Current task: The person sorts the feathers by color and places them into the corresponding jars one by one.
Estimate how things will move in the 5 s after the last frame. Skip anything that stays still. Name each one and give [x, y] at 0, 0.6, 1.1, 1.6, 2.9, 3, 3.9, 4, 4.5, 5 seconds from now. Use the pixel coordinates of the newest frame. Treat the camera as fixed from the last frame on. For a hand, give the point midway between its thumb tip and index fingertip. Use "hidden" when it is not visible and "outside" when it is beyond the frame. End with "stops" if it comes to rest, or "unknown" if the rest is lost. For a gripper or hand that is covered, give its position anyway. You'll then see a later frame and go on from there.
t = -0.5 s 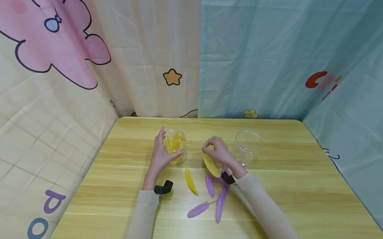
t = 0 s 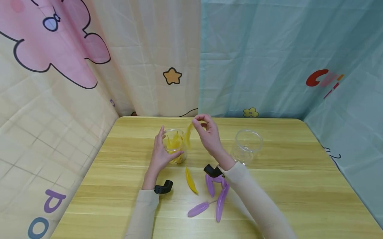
pale yellow feather: [188, 135] [177, 140] hidden hidden hidden hidden hidden hidden hidden hidden
bright yellow feather: [191, 181] [191, 181] [191, 181] [191, 181] hidden hidden [189, 145] [188, 136] [177, 138] hidden
right hand: [191, 121] [178, 129] [189, 141] [187, 164] [186, 170] [186, 171] [189, 131] [189, 124] [178, 128] [196, 128]

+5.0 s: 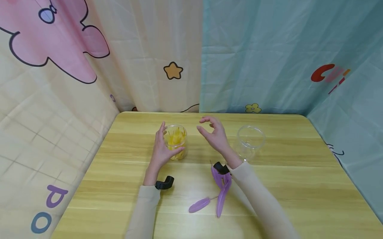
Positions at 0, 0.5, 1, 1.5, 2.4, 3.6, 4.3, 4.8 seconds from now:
purple feather: [200, 205] [200, 205] [200, 205] [200, 205] [200, 205] hidden [204, 212] hidden
purple feather: [220, 203] [220, 203] [220, 203] [220, 203] [220, 203] [218, 198] [217, 193] [217, 192]
left hand: [172, 135] [173, 135] [172, 135] [172, 135] [171, 136] [214, 204] [210, 199] [207, 198]
right hand: [198, 124] [247, 117] [255, 136] [253, 140] [250, 141] [250, 142] unknown

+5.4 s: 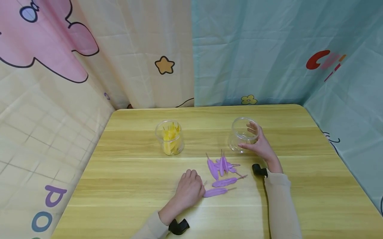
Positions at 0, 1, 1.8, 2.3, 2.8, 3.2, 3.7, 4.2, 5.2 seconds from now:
purple feather: hidden [240, 119] [242, 139] [242, 139] [242, 139] [242, 139] [242, 139] [242, 139] hidden
purple feather: [225, 182] [225, 182] [225, 182] hidden hidden hidden [228, 178] [243, 133] [241, 136]
left hand: [198, 187] [239, 113] [238, 162] [242, 180] [242, 180] [243, 180] [246, 166] [239, 119] [223, 148]

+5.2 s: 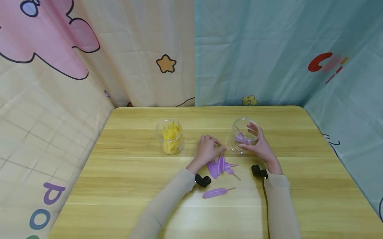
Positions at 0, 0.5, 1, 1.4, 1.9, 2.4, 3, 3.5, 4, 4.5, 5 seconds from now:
purple feather: [221, 163] [222, 165] [221, 166] [220, 163] [218, 166] [218, 164] [221, 159] [240, 122] [242, 138] hidden hidden
left hand: [223, 148] [223, 156] [222, 157] [223, 155] [222, 156] [223, 156] [227, 144] [234, 112] [242, 126] [220, 150] [220, 158]

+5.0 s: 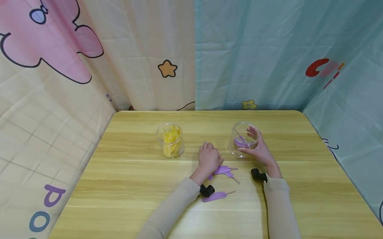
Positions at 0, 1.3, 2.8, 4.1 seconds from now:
purple feather: [216, 170] [230, 148] hidden hidden
left hand: [220, 162] [234, 138] [234, 165] [234, 176]

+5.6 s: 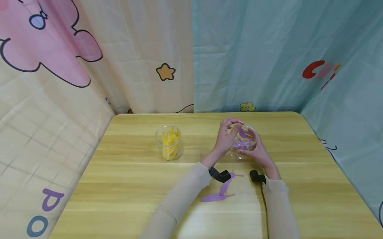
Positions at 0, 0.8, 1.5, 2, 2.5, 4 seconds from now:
purple feather: [242, 132] [240, 144] hidden hidden hidden hidden
purple feather: [225, 186] [225, 186] [224, 186] [221, 184] [226, 179] [230, 158]
left hand: [242, 124] [234, 147] [234, 178] [234, 177] [233, 173] [235, 141]

